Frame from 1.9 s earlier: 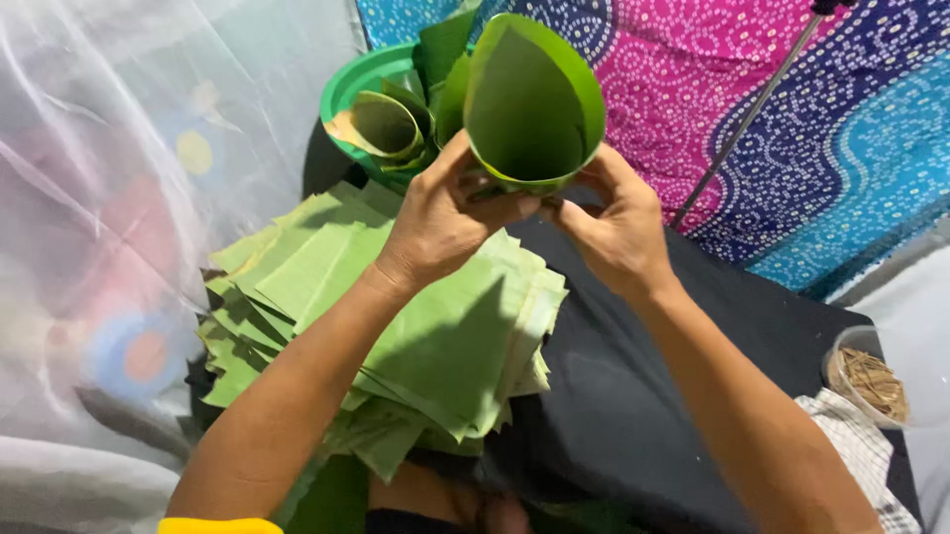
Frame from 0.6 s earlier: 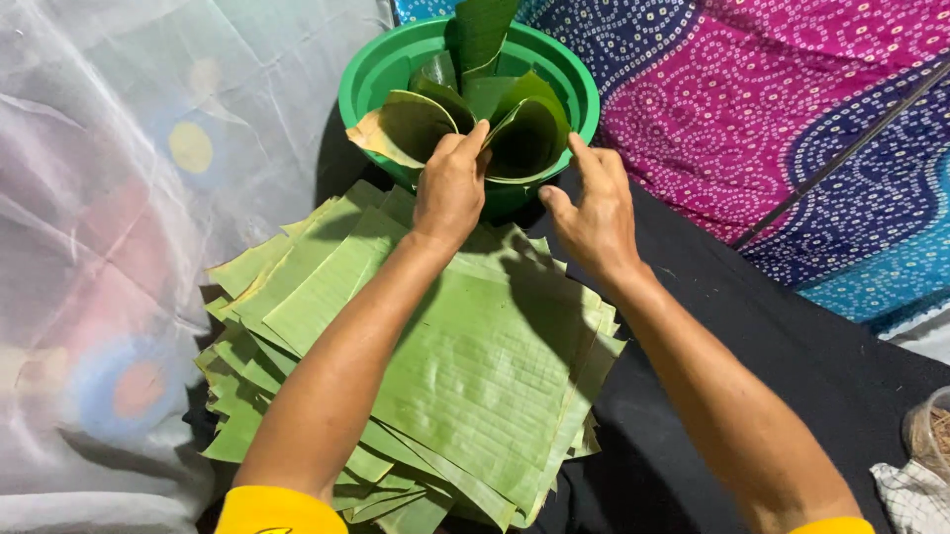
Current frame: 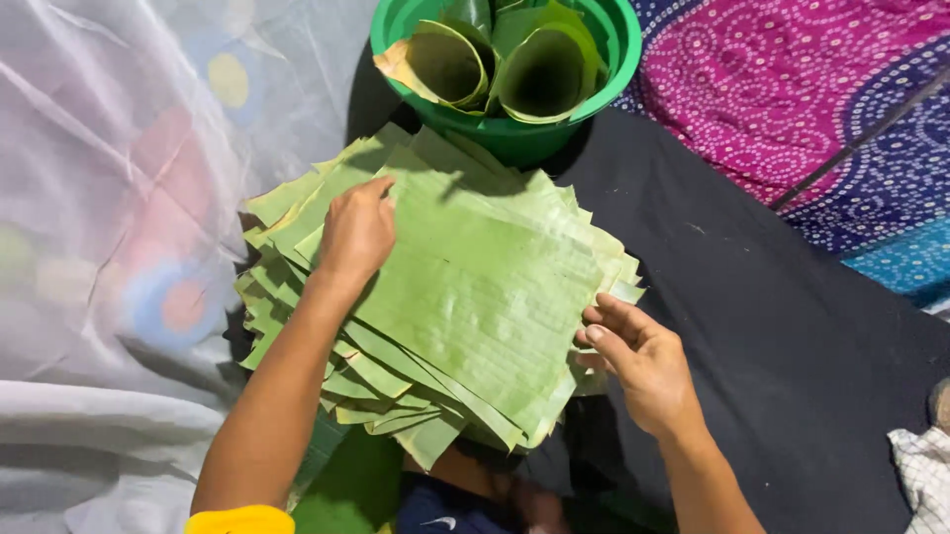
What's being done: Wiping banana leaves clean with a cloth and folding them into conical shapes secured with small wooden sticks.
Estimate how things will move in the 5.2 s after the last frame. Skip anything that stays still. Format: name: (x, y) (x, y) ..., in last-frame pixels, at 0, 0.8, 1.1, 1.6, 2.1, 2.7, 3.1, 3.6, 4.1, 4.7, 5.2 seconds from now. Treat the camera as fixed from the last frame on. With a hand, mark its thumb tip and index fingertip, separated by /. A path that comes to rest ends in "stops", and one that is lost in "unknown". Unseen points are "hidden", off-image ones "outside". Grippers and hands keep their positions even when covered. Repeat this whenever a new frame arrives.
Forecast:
rectangular banana leaf sheet: (475, 309) (473, 316) (474, 313) (482, 300) (571, 315) (732, 396) (722, 397) (723, 402) (726, 397) (732, 411) (735, 415)
white checkered cloth: (923, 481) (923, 481) (923, 481) (923, 481) (923, 481) (923, 481) (923, 481) (923, 481) (923, 481) outside (661, 393)
left hand: (391, 201)/(388, 177) (398, 241)/(380, 197) (399, 244)/(378, 195) (398, 217)/(392, 208) (485, 232)/(486, 222) (644, 317)/(645, 302) (637, 334)/(636, 307) (649, 351)/(639, 315) (647, 338)/(644, 312) (635, 329)/(650, 328) (624, 331)/(629, 342)
right hand: (592, 328)/(593, 299) (582, 332)/(588, 300) (582, 332)/(590, 300) (587, 331)/(591, 309) (687, 358)/(686, 343) (842, 439)/(852, 427) (825, 454)/(856, 438) (766, 460)/(794, 442) (778, 464)/(797, 450) outside (635, 361)/(655, 319)

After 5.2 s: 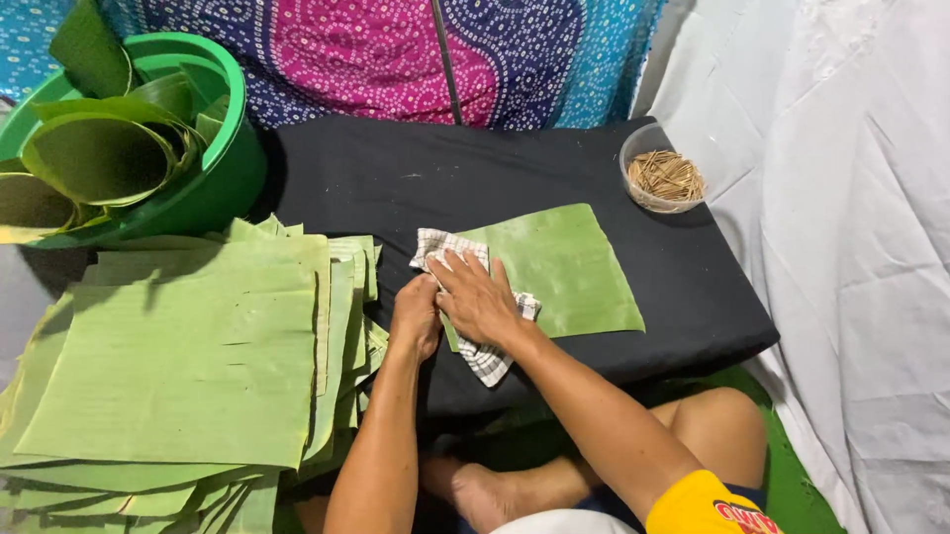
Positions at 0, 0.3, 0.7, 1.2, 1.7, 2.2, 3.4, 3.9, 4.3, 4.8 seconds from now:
rectangular banana leaf sheet: (539, 279) (526, 279) (527, 283) (530, 284) (523, 281) (522, 273) (522, 273) (521, 265) (516, 270) (527, 267)
white checkered cloth: (475, 304) (520, 270) (575, 261) (519, 266) (603, 256) (568, 296) (653, 286) (483, 308) (520, 287) (475, 304)
left hand: (433, 277)/(443, 283) (432, 279)/(444, 271) (436, 280)/(447, 271) (438, 282)/(449, 275) (435, 278)/(446, 270) (434, 278)/(444, 272) (435, 309)/(454, 298) (396, 291)/(441, 282) (444, 312)/(443, 290) (453, 312)/(455, 298)
right hand: (439, 296)/(431, 255) (485, 262)/(487, 228) (571, 237)/(554, 209) (496, 248)/(487, 223) (589, 224)/(580, 204) (535, 284)/(531, 250) (663, 257)/(668, 232) (463, 289)/(454, 267) (486, 283)/(484, 249) (452, 276)/(439, 258)

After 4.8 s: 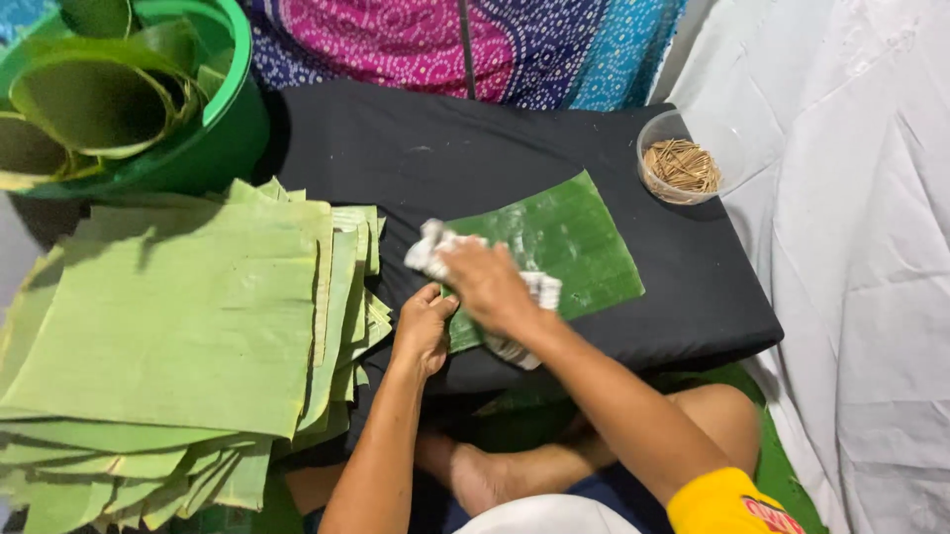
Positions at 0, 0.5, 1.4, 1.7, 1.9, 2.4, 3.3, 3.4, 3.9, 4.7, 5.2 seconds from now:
rectangular banana leaf sheet: (536, 260) (533, 270) (531, 243) (520, 247) (528, 265) (522, 274) (515, 278) (515, 278) (514, 281) (519, 285) (517, 293)
white checkered cloth: (487, 292) (612, 241) (719, 280) stops
left hand: (458, 298)/(461, 285) (452, 302)/(456, 284) (456, 297)/(472, 301) (439, 298)/(465, 300) (437, 296)/(458, 302) (510, 301)/(502, 262) (494, 240)/(493, 224) (495, 243)/(492, 224) (501, 221)/(469, 205) (493, 246)/(500, 236) (493, 256)/(529, 228)
right hand: (463, 262)/(450, 242) (576, 219)/(575, 193) (695, 211)/(617, 225) (615, 242)/(622, 229) (604, 238)/(640, 199) (599, 265)/(607, 238) (575, 276)/(580, 232) (580, 268)/(580, 231) (590, 282)/(564, 259) (606, 295)/(603, 256) (607, 288)/(589, 272)

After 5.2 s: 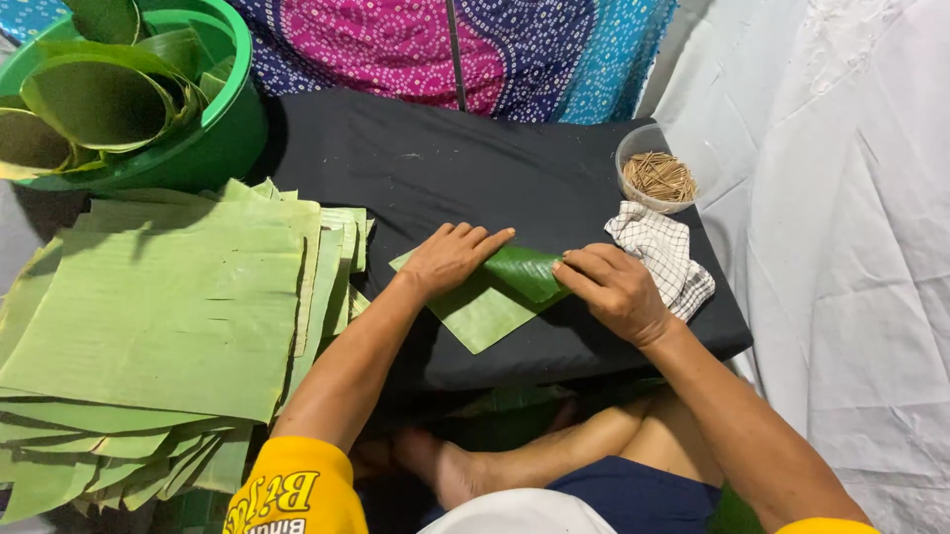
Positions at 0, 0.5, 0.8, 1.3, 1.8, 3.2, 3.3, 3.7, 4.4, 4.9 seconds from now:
rectangular banana leaf sheet: (494, 289) (492, 296) (489, 296) (491, 234) (505, 227) (476, 244) (477, 245) (488, 237) (500, 257) (489, 273)
left hand: (474, 255)/(509, 227) (488, 280)/(494, 239) (468, 281)/(478, 252) (469, 240)/(470, 208) (491, 253)/(457, 204) (484, 234)/(452, 204) (477, 234)/(439, 210) (473, 229)/(477, 198) (504, 239)/(485, 208) (486, 247)/(462, 213)
right hand: (577, 283)/(559, 267) (579, 295)/(565, 280) (577, 299)/(562, 285) (590, 264)/(601, 236) (528, 256)/(527, 245) (493, 284)/(499, 227) (486, 276)/(498, 229) (493, 262)/(510, 228) (513, 291)/(526, 230) (504, 289)/(514, 247)

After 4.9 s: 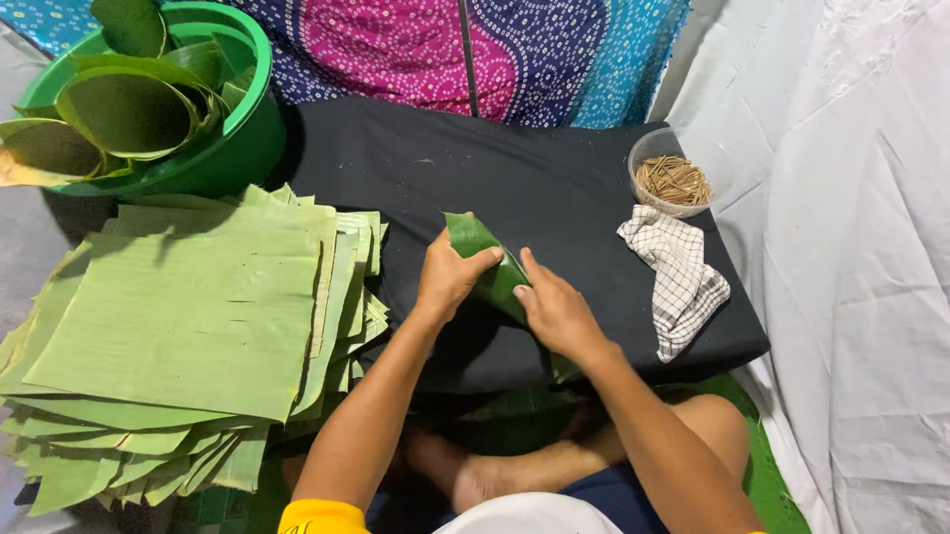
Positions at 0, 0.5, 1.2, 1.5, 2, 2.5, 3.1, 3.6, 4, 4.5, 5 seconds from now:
rectangular banana leaf sheet: (502, 276) (494, 283) (527, 273) (520, 252) (497, 254) (514, 287) (505, 298) (511, 294) (508, 294) stops
left hand: (498, 251)/(475, 217) (503, 247)/(492, 249) (436, 219)/(400, 214) (473, 267)/(397, 244) (457, 261)/(451, 206) (503, 247)/(507, 230) (491, 258)/(508, 217) (493, 254)/(514, 244) (491, 254)/(500, 247) (484, 272)/(507, 250) (486, 273)/(509, 245)
right hand: (516, 292)/(526, 250) (527, 290)/(516, 245) (582, 254)/(589, 229) (596, 266)/(608, 245) (598, 242)/(660, 180) (574, 278)/(562, 255) (558, 322)/(534, 300) (593, 311)/(568, 278) (578, 301)/(561, 283) (599, 300)/(576, 263) (563, 316)/(546, 302)

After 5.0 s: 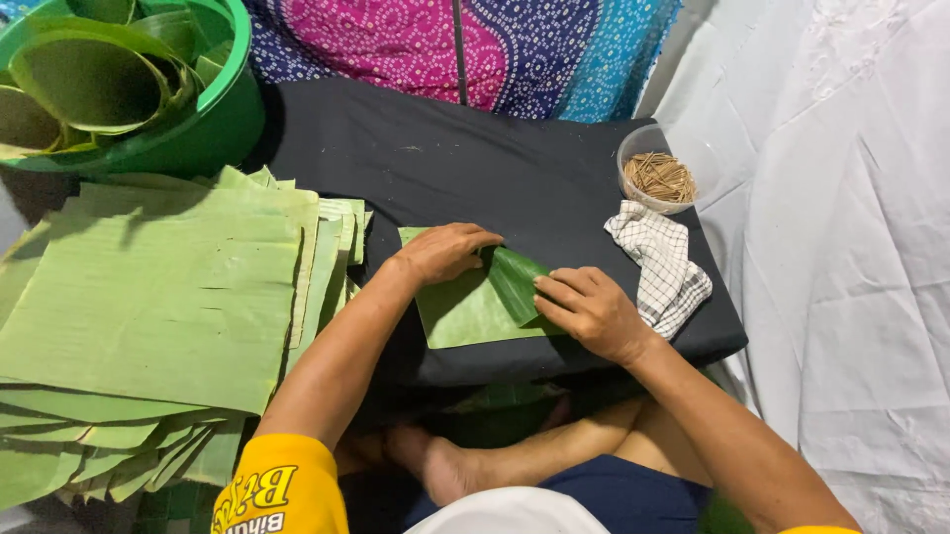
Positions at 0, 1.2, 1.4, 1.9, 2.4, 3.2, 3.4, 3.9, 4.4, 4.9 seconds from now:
rectangular banana leaf sheet: (494, 295) (500, 294) (502, 297) (504, 305) (494, 316) (500, 312) (499, 315) (506, 313) (502, 271) (509, 273)
left hand: (478, 268)/(501, 239) (461, 248)/(501, 233) (463, 239)/(495, 230) (466, 251)/(484, 238) (449, 254)/(460, 252) (461, 250)/(465, 244) (464, 251)/(463, 253) (466, 254)/(461, 259) (456, 219)/(457, 216) (449, 265)/(445, 260)
right hand: (555, 313)/(539, 298) (550, 308)/(540, 316) (559, 308)/(554, 324) (570, 304)/(567, 321) (558, 302)/(570, 313) (562, 299)/(575, 313) (558, 306)/(574, 320) (556, 318)/(556, 321) (610, 302)/(627, 276) (561, 317)/(558, 293)

